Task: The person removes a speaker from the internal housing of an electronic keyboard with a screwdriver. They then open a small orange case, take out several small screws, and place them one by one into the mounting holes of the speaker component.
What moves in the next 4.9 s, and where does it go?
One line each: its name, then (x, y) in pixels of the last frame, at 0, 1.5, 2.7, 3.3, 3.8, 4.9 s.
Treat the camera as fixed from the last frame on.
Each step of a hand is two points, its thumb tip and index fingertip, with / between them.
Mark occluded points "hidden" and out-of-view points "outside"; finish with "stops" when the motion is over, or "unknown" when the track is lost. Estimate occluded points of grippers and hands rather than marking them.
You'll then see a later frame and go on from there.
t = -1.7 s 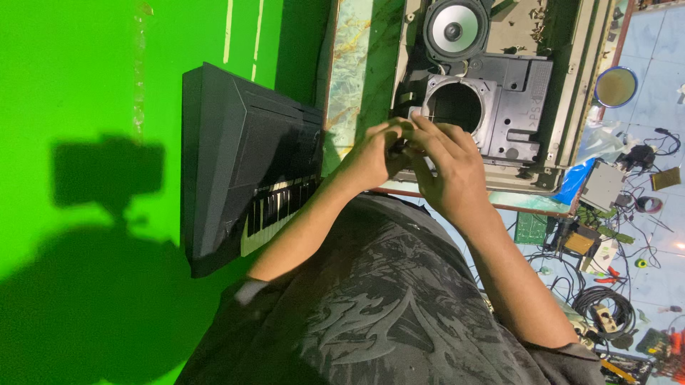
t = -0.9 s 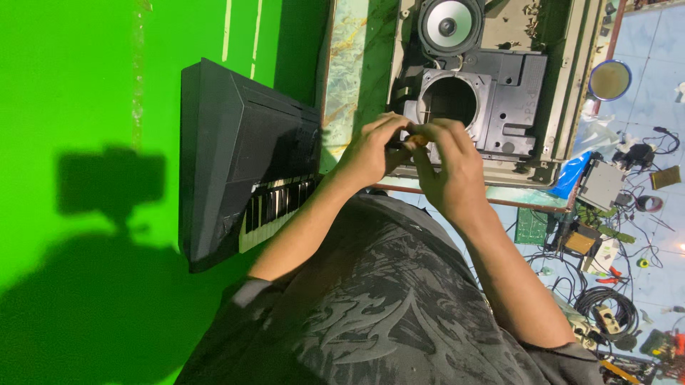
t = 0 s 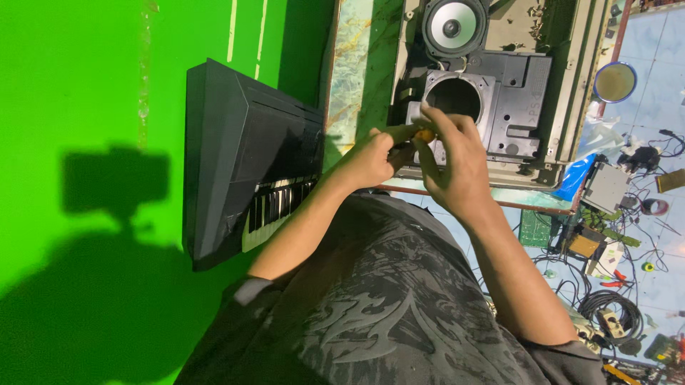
orange and black screwdriver: (423, 137) (424, 141) (450, 130) (421, 65) (436, 52) outside
left hand: (413, 152)/(425, 131) (407, 155)/(424, 119) (395, 145)/(397, 143) (383, 103)/(395, 95) (418, 80)/(437, 74) (528, 36)/(524, 33)
right hand: (421, 143)/(426, 107) (420, 148)/(426, 112) (449, 136)/(465, 94) (419, 98)/(416, 94) (420, 84)/(428, 68) (549, 17)/(551, 18)

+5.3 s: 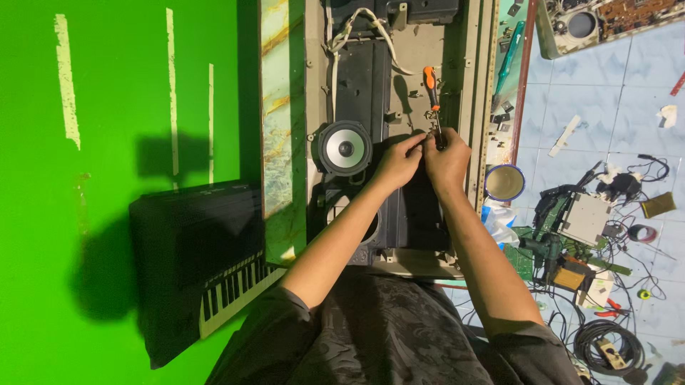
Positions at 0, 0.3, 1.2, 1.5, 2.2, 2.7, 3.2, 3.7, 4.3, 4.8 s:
orange and black screwdriver: (436, 108) (442, 105) (382, 203) (414, 208) (368, 192) (372, 194) (374, 195) (404, 163) (387, 138) (412, 134)
round speaker with silver cone: (346, 149) (346, 149) (346, 149) (346, 149) (346, 149) (346, 149) (352, 145) (356, 148) (371, 181) (397, 169)
left hand: (420, 149)/(422, 135) (416, 148)/(420, 134) (384, 221)/(388, 199) (336, 208)/(323, 186) (332, 215)/(331, 202) (333, 202)/(322, 189) (337, 136)/(330, 127) (332, 139)/(330, 132) (352, 171)/(354, 160) (338, 202)/(330, 172)
right hand: (431, 135)/(435, 131) (435, 132)/(440, 129) (392, 243)/(387, 238) (390, 232)/(406, 242) (373, 223)/(391, 203) (374, 220)/(391, 201) (373, 220)/(389, 204) (388, 189)/(393, 184) (375, 176)/(382, 165) (409, 168)/(402, 170)

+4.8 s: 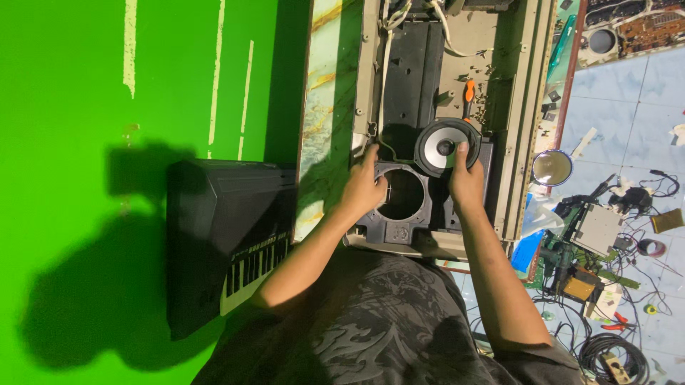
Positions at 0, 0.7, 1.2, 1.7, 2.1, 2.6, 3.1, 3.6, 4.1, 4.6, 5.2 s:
orange and black screwdriver: (467, 112) (423, 106) (450, 93) (434, 157) (439, 239) (537, 382) outside outside outside outside outside
round speaker with silver cone: (446, 148) (414, 140) (406, 136) stops
left hand: (382, 178)/(377, 147) (405, 138)/(398, 111) (391, 130)/(386, 121) (419, 184)/(424, 166) (418, 249)/(427, 238) (486, 351)/(500, 347) outside outside outside outside outside
right hand: (463, 144)/(450, 150) (428, 129)/(434, 137) (458, 138)/(453, 126) (419, 198)/(417, 196) (441, 267)/(456, 252) outside outside outside outside outside outside

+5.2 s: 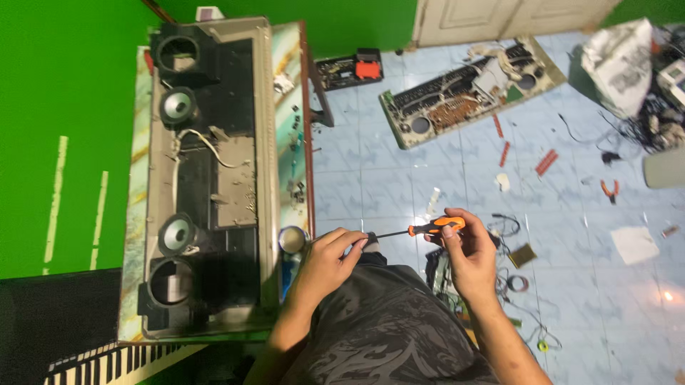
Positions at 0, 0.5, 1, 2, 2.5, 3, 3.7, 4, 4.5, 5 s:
orange and black screwdriver: (413, 230) (367, 139) (326, 83) (273, 109) (282, 116) (283, 127) hidden hidden hidden hidden
left hand: (363, 244)/(364, 235) (325, 159)/(325, 154) (301, 120)/(299, 119) (275, 154)/(272, 156) (294, 159)/(280, 158) (305, 158)/(290, 158) (293, 147)/(275, 150) (283, 135)/(266, 139) (256, 105)/(260, 112) (256, 73)/(250, 73)
right hand: (447, 228)/(447, 211) (394, 130)/(396, 124) (341, 76)/(334, 61) (275, 90)/(265, 94) (285, 105)/(277, 107) (289, 115)/(280, 119) (288, 112)/(274, 117) (277, 93)/(266, 94) (273, 42)/(270, 39) (305, 10)/(301, 8)

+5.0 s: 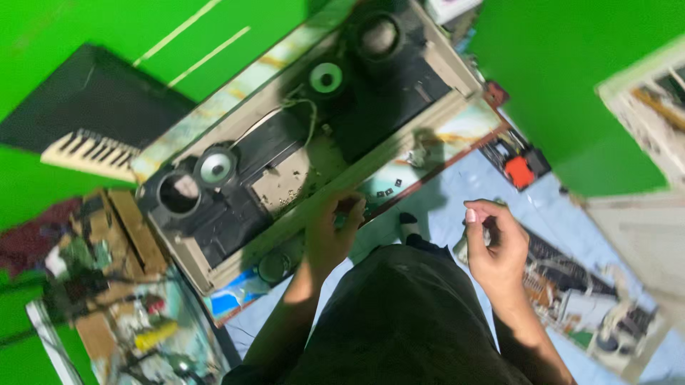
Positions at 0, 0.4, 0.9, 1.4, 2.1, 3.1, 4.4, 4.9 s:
small black case with orange lid: (527, 168) (527, 168) (527, 168) (527, 168) (527, 168) (526, 168) (627, 170) (678, 163)
left hand: (362, 208)/(359, 199) (397, 226)/(401, 216) (529, 236)/(523, 232) (673, 206)/(681, 199) (609, 131)/(607, 126) (518, 160)/(527, 149) (624, 143)/(609, 133) outside
right hand: (470, 213)/(471, 205) (515, 283)/(514, 277) (621, 329)/(627, 323) outside (661, 206)/(666, 206) (539, 173)/(548, 172) (681, 184)/(680, 175) outside

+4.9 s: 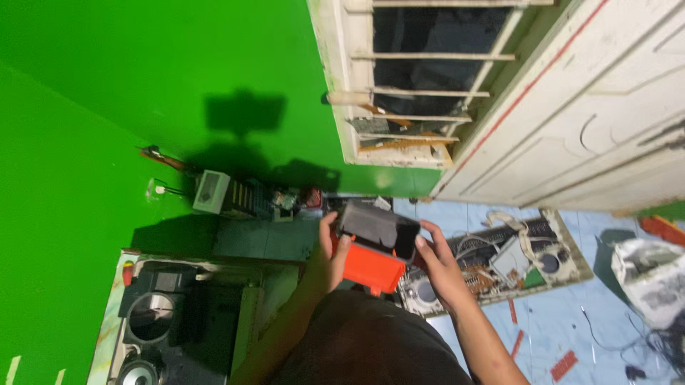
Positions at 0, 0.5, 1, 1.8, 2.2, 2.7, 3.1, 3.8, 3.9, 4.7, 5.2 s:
small black case with orange lid: (375, 249) (381, 230) (386, 262) (319, 355) outside outside outside outside outside outside outside
left hand: (348, 235)/(339, 214) (354, 240)/(327, 217) (388, 283)/(361, 245) outside outside outside outside outside outside outside outside
right hand: (418, 240)/(417, 223) (418, 248)/(421, 223) (424, 259)/(424, 255) (354, 317)/(336, 313) outside outside outside outside outside outside outside

